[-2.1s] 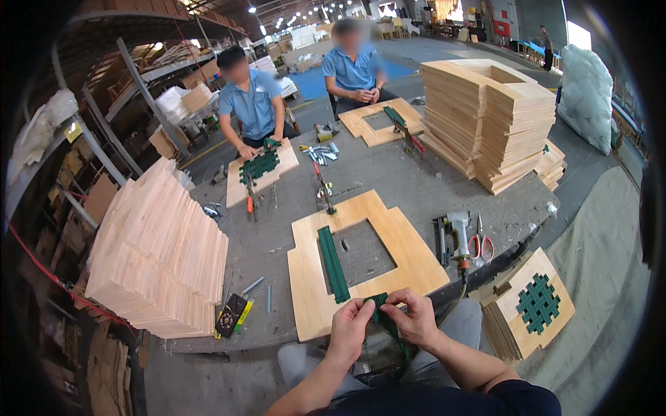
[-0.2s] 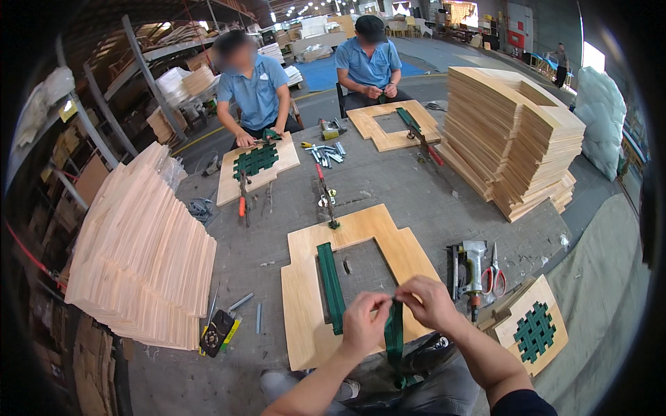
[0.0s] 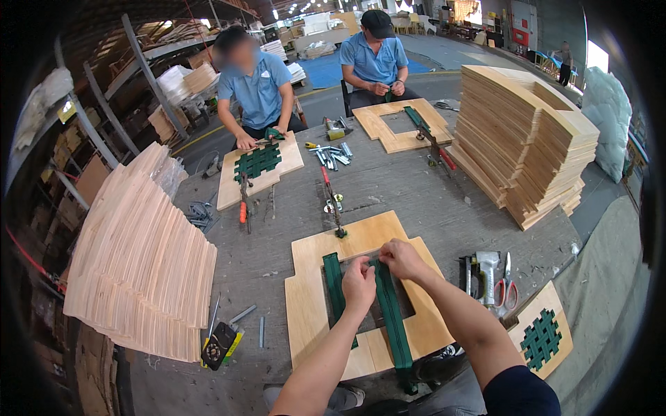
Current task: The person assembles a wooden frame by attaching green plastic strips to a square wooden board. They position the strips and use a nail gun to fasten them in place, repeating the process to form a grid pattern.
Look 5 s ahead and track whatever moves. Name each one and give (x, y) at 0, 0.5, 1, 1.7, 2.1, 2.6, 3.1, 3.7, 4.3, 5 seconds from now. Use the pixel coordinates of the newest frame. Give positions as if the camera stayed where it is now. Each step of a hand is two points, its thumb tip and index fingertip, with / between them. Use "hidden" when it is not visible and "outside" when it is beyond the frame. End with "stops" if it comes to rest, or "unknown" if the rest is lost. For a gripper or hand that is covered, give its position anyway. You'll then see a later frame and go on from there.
grey pneumatic nail gun: (483, 275) (483, 275) (483, 275) (483, 275) (483, 275) (483, 275) (482, 278) (396, 242) (386, 245) (382, 249)
left hand: (373, 267)/(368, 260) (382, 266)/(375, 249) stops
right hand: (383, 258)/(382, 256) (378, 243)/(378, 238) (378, 246)/(379, 242) (377, 243)/(379, 240) (377, 241)/(379, 238) (494, 283)/(501, 284) (485, 276)/(500, 264) (384, 239)/(392, 236) (375, 243)/(382, 241) (370, 250)/(377, 247)

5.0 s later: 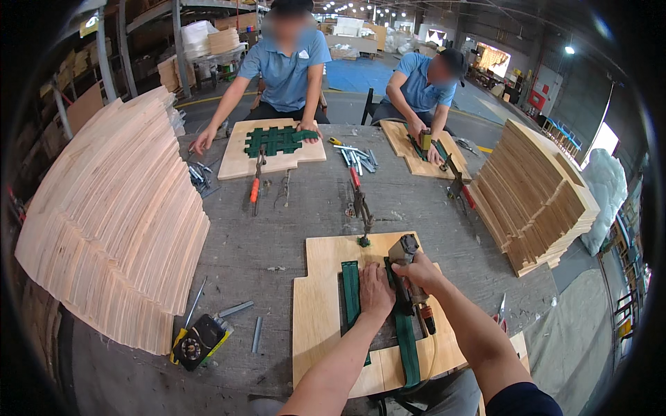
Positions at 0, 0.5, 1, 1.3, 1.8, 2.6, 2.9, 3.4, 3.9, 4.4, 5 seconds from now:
long green webbing strap: (405, 331) (404, 328) (400, 325) (402, 327) (397, 336) (409, 345) (406, 338) (416, 339) (414, 350) stops
grey pneumatic nail gun: (406, 266) (413, 265) (467, 288) (479, 292) stops
left hand: (390, 281)/(382, 266) (393, 282)/(383, 271) (393, 279)/(388, 270) (401, 305)/(384, 287) (402, 326)/(376, 314) (417, 372)/(419, 377) (410, 387)/(399, 393) (404, 377)/(424, 355) (399, 376)/(419, 353) (402, 375)/(424, 358) (402, 376)/(422, 360)
right hand: (392, 265)/(397, 263) (400, 263)/(408, 260) (464, 270)/(461, 272) (489, 288)/(494, 288) (444, 322)/(440, 318) (405, 319)/(392, 327) (398, 335)/(396, 341) (409, 363)/(401, 371) (412, 385)/(402, 393) (418, 392)/(412, 401) (417, 394)/(410, 404)

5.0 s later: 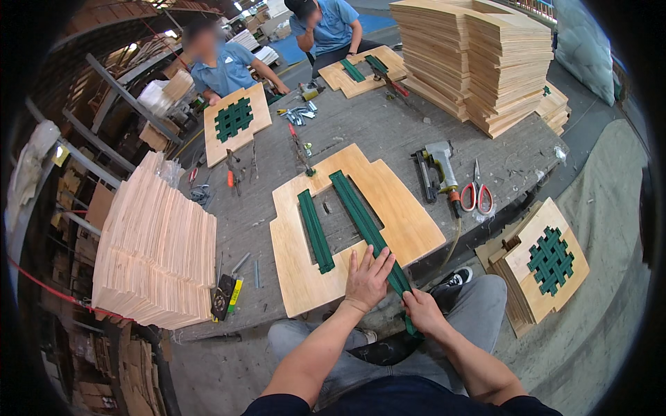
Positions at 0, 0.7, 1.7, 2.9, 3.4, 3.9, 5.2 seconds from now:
long green webbing strap: (378, 244) (374, 237) (378, 237) (382, 228) (386, 227) (383, 226) (364, 258)
grey pneumatic nail gun: (437, 166) (437, 166) (437, 166) (420, 224) (393, 249) (382, 255) (394, 241)
left hand: (383, 276)/(393, 254) (389, 279)/(395, 259) (404, 274)/(413, 285) (414, 272)/(415, 275) (417, 273)/(417, 267) (413, 275)/(411, 266) (352, 213)/(363, 219)
right hand: (404, 293)/(404, 306) (408, 295)/(413, 304) (406, 300)/(405, 297) (413, 221)/(425, 220) (390, 258)/(402, 257) (381, 265)/(391, 256) (390, 250)/(400, 247)

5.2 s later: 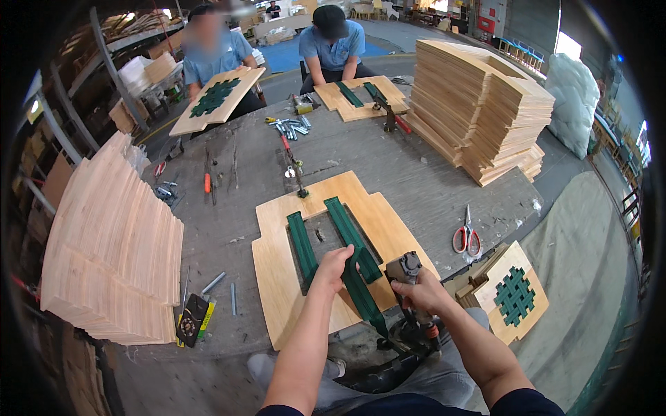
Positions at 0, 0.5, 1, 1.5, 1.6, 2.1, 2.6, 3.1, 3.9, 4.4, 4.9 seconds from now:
long green webbing strap: (359, 291) (361, 296) (362, 296) (361, 299) (357, 304) (356, 302) (356, 303) (353, 303) (356, 303) (352, 308) (345, 307)
grey pneumatic nail gun: (407, 280) (392, 278) (381, 284) (425, 274) (428, 270) (433, 237) (441, 237) stops
red-handled scissors: (467, 234) (467, 234) (467, 234) (467, 234) (467, 234) (467, 234) (471, 237) (414, 269) (392, 270) (399, 274) (388, 273)
left hand: (349, 244)/(359, 251) (356, 244)/(366, 248) (357, 245)/(368, 248) (363, 254)/(371, 257) (355, 265)/(362, 269) (356, 272)/(359, 275) (357, 265)/(364, 269) (350, 246)/(351, 259) (354, 252)/(358, 264) (349, 253)/(351, 266) (336, 257)/(342, 267)
right hand: (393, 286)/(399, 283) (386, 287)/(394, 285) (381, 290)/(387, 286) (418, 262)/(420, 264) (422, 244)/(424, 252) (429, 230)/(436, 236) (471, 241)/(478, 229) (422, 280)/(421, 263) (399, 276)/(396, 264) (408, 279)/(404, 266) (396, 281)/(393, 268)

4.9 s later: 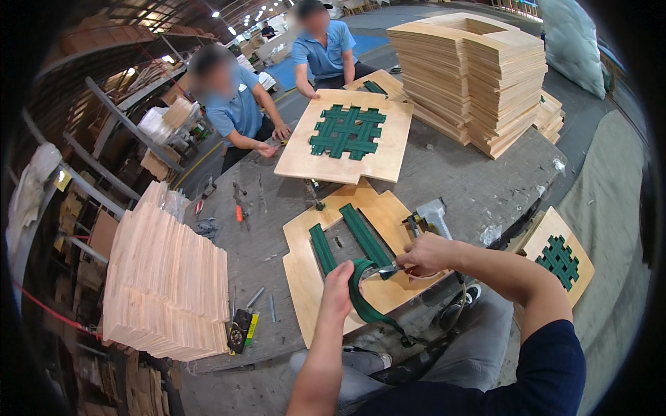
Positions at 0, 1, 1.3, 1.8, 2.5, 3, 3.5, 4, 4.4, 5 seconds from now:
long green webbing strap: (362, 306) (283, 309) (318, 301) (348, 315) (372, 336) (373, 337) (371, 333) (362, 286) (364, 276) hidden
red-handled scissors: (391, 269) (481, 206) (474, 210) stops
left hand: (348, 261)/(355, 269) (270, 305)/(272, 287) (280, 292)/(284, 272) (336, 311)/(337, 300) (355, 321)/(356, 324) (361, 326)/(359, 324) (361, 321)/(357, 316) (337, 260)/(329, 251) (338, 246)/(330, 236) unknown
right hand: (410, 275)/(406, 262) (454, 218)/(465, 208) (347, 325)/(337, 304) (370, 323)/(362, 313) (371, 320)/(371, 312) (373, 323)/(373, 318) (373, 316)/(371, 310) (347, 242)/(347, 240) (336, 217)/(337, 216) (342, 202)/(342, 203)

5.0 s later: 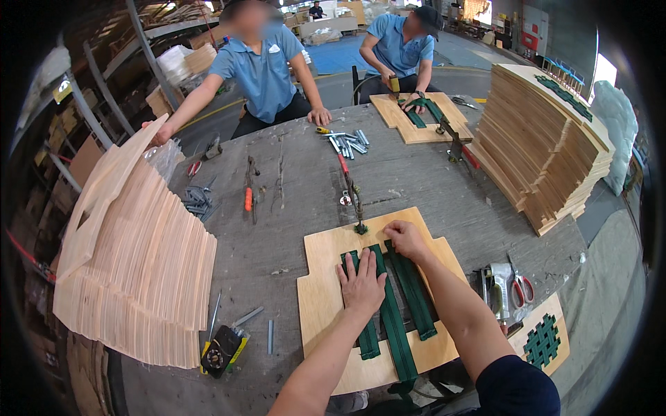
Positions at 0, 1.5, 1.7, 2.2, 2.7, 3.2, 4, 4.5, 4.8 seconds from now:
grey pneumatic nail gun: (496, 285) (496, 286) (498, 280) (396, 248) (387, 249) (383, 250) (384, 251) (392, 251) (445, 256)
right hand: (384, 231)/(383, 230) (496, 290)/(503, 289) (492, 278)/(496, 272) (382, 240)/(392, 244) (375, 243)/(380, 245) (371, 245)/(376, 246) (371, 248)/(376, 249) (379, 246)/(386, 245) (441, 232)/(441, 242)

